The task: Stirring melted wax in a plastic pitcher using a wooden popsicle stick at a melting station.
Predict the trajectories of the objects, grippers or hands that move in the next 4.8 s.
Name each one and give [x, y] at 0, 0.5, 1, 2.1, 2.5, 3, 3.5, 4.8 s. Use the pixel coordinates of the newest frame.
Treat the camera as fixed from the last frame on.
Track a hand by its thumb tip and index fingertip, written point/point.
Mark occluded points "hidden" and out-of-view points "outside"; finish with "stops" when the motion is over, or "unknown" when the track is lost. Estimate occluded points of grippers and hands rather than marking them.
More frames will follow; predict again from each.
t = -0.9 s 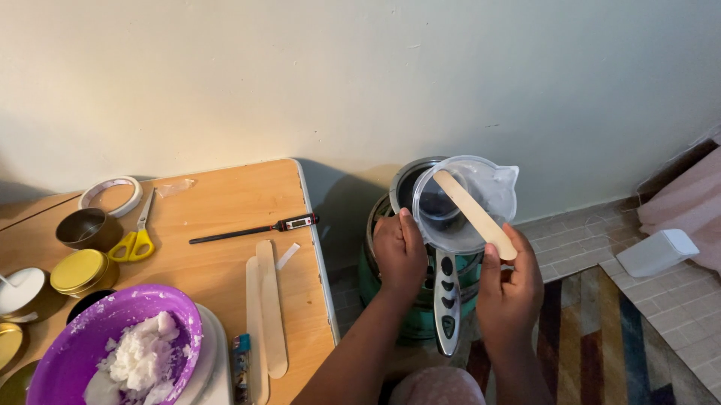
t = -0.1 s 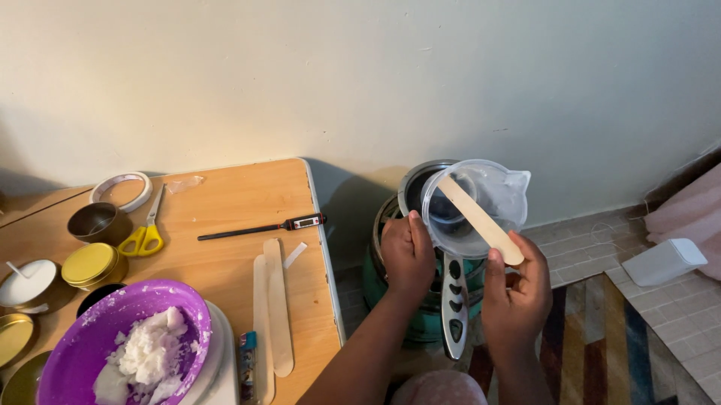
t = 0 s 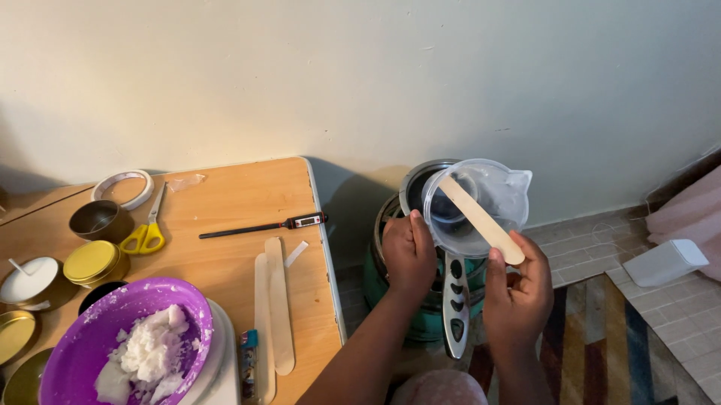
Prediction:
right hand: [495, 255]/[513, 236] [493, 256]/[509, 231] [485, 255]/[493, 230] [499, 251]/[506, 226] [492, 250]/[487, 228] [515, 247]/[514, 224] [506, 251]/[493, 233] [512, 253]/[503, 234]

